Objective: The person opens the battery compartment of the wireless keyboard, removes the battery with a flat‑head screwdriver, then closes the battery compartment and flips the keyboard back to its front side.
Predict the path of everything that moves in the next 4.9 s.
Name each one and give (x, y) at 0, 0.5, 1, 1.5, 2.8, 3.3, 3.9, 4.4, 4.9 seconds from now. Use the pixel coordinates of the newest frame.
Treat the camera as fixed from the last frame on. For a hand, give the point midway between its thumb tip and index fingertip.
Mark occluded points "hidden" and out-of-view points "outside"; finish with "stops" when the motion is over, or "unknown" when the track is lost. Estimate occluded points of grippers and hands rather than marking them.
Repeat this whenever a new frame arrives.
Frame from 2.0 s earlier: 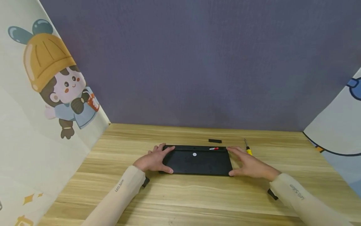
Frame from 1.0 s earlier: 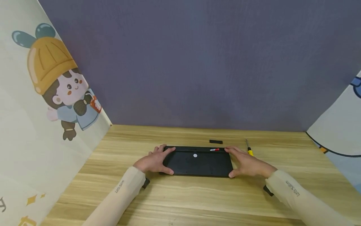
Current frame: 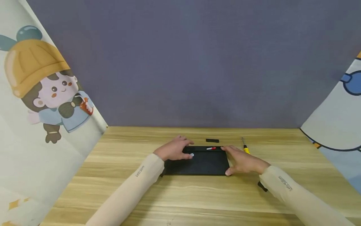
small red and silver battery: (212, 149) (212, 149) (212, 149) (214, 145) (216, 141) (200, 136) (172, 131) (166, 135) hidden
left hand: (195, 152) (209, 151) (218, 144) (217, 149) (219, 144) (203, 138) (174, 133) (167, 138) (168, 135)
right hand: (225, 161) (224, 161) (227, 151) (225, 158) (225, 158) (226, 157) (228, 150) (228, 154) (226, 155)

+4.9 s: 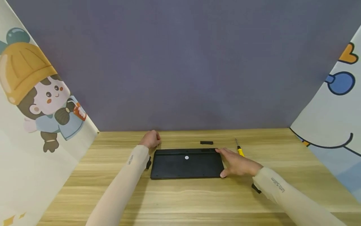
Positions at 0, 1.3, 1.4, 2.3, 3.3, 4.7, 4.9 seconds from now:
left hand: (161, 142) (161, 137) (161, 138) (158, 165) stops
right hand: (220, 163) (219, 162) (219, 163) (219, 163) (212, 145) (210, 143) (211, 147)

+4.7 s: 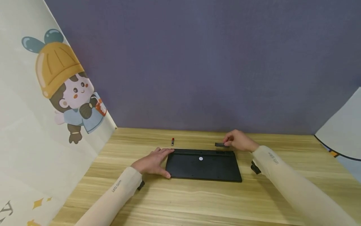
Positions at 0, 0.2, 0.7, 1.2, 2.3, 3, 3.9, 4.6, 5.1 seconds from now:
black wireless keyboard: (203, 165) (203, 165) (203, 165) (203, 165) (203, 165) (203, 165) (210, 160) (208, 166) (207, 167)
black battery compartment cover: (222, 145) (223, 150) (222, 152) (222, 152) (219, 153) hidden hidden hidden hidden
left hand: (174, 164) (174, 164) (173, 164) (173, 164) (172, 164) (180, 164) (181, 157) (171, 164) (170, 154)
right hand: (226, 145) (227, 149) (227, 152) (226, 153) (224, 166) (217, 164) (211, 161) (209, 168) (208, 169)

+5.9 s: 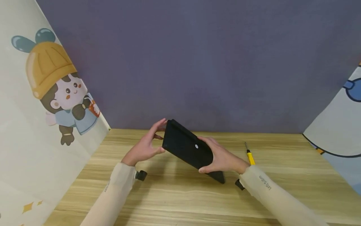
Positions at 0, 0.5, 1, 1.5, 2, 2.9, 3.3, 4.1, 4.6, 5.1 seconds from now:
black wireless keyboard: (195, 153) (193, 149) (192, 148) (194, 151) (197, 151) (202, 146) (202, 146) (209, 146) (221, 148) (217, 154)
left hand: (166, 134) (176, 122) (186, 123) (190, 128) (194, 132) (203, 130) (202, 132) (208, 146) (211, 160) (197, 163)
right hand: (200, 154) (199, 152) (197, 154) (200, 149) (205, 141) (211, 127) (212, 126) (222, 120) (239, 128) (249, 146)

